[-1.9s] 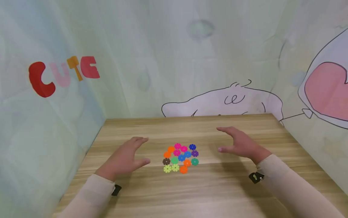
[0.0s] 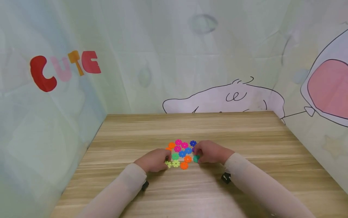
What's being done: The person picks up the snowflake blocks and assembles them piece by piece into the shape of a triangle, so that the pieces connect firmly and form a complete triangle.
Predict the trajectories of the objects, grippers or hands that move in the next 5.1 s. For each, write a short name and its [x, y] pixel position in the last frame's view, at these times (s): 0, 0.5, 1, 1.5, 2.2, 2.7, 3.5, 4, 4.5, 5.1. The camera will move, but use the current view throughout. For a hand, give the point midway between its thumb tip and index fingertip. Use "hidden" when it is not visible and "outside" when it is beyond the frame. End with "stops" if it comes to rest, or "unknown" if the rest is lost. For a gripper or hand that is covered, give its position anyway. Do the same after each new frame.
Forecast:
yellow-green snowflake block: [169, 164] [168, 162] [176, 144] [177, 138] [177, 138] [178, 140] [175, 138] [175, 139] [175, 139] [173, 137]
teal snowflake block: [196, 158] [197, 157] [190, 145] [189, 139] [187, 140] [186, 142] [184, 138] [183, 138] [183, 138] [180, 135]
orange snowflake block: [184, 165] [184, 165] [184, 165] [184, 165] [184, 165] [184, 165] [184, 165] [184, 165] [185, 166] [184, 148]
left hand: [163, 164] [162, 162] [170, 144] [169, 139] [170, 140] [171, 143] [171, 139] [170, 139] stops
right hand: [190, 158] [189, 158] [183, 145] [182, 140] [180, 141] [178, 142] [178, 143] [177, 164] [181, 165] [177, 148]

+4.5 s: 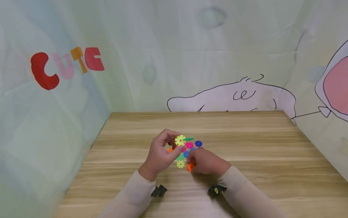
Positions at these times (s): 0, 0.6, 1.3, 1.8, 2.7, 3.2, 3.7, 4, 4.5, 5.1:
yellow-green snowflake block: [181, 140] [178, 138] [178, 138] [180, 139] [180, 142] [181, 142] [175, 142] [172, 145] stops
teal snowflake block: [189, 139] [186, 136] [187, 137] [188, 138] [189, 140] [189, 140] [182, 141] [179, 143] stops
orange snowflake block: [190, 168] [190, 149] [197, 135] [196, 136] [197, 138] [197, 138] [190, 139] [187, 142] [184, 140] [185, 140]
right hand: [186, 167] [182, 149] [190, 135] [189, 136] [189, 138] [189, 138] [185, 138] [183, 139] [175, 158] [178, 166]

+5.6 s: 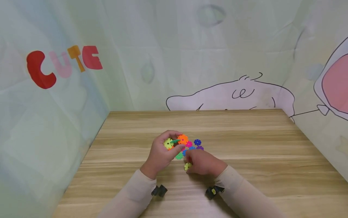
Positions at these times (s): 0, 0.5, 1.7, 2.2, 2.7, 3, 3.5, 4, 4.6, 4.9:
yellow-green snowflake block: [188, 167] [188, 145] [192, 141] [190, 138] stops
orange snowflake block: [192, 161] [192, 161] [192, 161] [192, 161] [192, 163] [194, 163] [195, 142] [199, 136] [198, 138] [197, 138]
right hand: [181, 166] [180, 146] [185, 143] [183, 143] [185, 163] [189, 164] [187, 143] [191, 136] [189, 137] [188, 137]

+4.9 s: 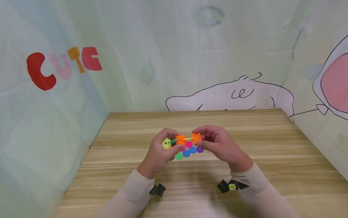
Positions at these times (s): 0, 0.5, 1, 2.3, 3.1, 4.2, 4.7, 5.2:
yellow-green snowflake block: [166, 143] [161, 130] [165, 126] [172, 129] [181, 135] stops
teal snowflake block: [173, 142] [166, 133] [169, 132] [174, 136] [182, 141] stops
orange snowflake block: [181, 140] [176, 137] [173, 138] [177, 144] [184, 149] stops
yellow-green snowflake block: [189, 139] [182, 140] [175, 145] [176, 152] [181, 157] stops
orange snowflake block: [196, 138] [188, 144] [177, 152] [176, 157] [181, 162] stops
purple snowflake block: [200, 150] [200, 150] [200, 150] [202, 152] [193, 135] [189, 133] stops
left hand: [175, 139] [162, 128] [163, 127] [170, 130] [179, 136] stops
right hand: [188, 138] [183, 142] [188, 140] [195, 153] [185, 135] [188, 135] [190, 145] [193, 148]

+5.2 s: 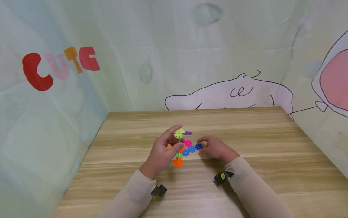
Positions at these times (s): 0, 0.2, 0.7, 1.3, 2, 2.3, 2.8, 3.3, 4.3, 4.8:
yellow-green snowflake block: [179, 133] [180, 133] [179, 133] [178, 132] [179, 133] [179, 133] [179, 134] [172, 139] [169, 142] [169, 141]
orange snowflake block: [182, 149] [182, 149] [181, 149] [181, 149] [181, 149] [182, 150] [182, 150] [178, 153] [175, 156] [175, 156]
yellow-green snowflake block: [179, 156] [179, 156] [178, 156] [179, 156] [180, 157] [180, 157] [181, 157] [177, 161] [171, 165] [171, 165]
orange snowflake block: [178, 162] [178, 162] [178, 162] [178, 162] [180, 163] [180, 163] [181, 164] [178, 167] [172, 169] [171, 169]
purple snowflake block: [188, 133] [188, 133] [187, 133] [186, 132] [187, 132] [188, 133] [187, 134] [180, 138] [176, 140] [176, 140]
dark blue snowflake block: [198, 147] [200, 148] [203, 150] [196, 130] [196, 131] [196, 130] [195, 133] [187, 136] [183, 139] [183, 138]
right hand: [192, 147] [194, 150] [196, 151] [189, 130] [188, 131] [188, 131] [187, 133] [181, 136] [187, 152] [189, 154]

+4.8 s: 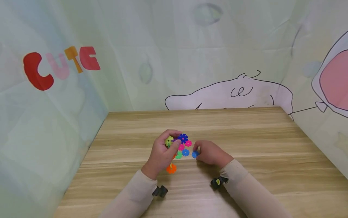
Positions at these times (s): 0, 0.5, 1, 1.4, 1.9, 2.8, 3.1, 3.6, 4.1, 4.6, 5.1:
light blue snowflake block: [195, 154] [195, 145] [192, 137] [191, 140] [191, 141] [190, 139] [190, 139] [189, 137] stops
light blue snowflake block: [185, 153] [185, 153] [185, 153] [185, 153] [185, 153] [187, 153] [190, 155] [196, 158] [195, 133] stops
right hand: [189, 154] [186, 145] [184, 136] [182, 140] [182, 141] [181, 157] [183, 157] [189, 158] [186, 134] stops

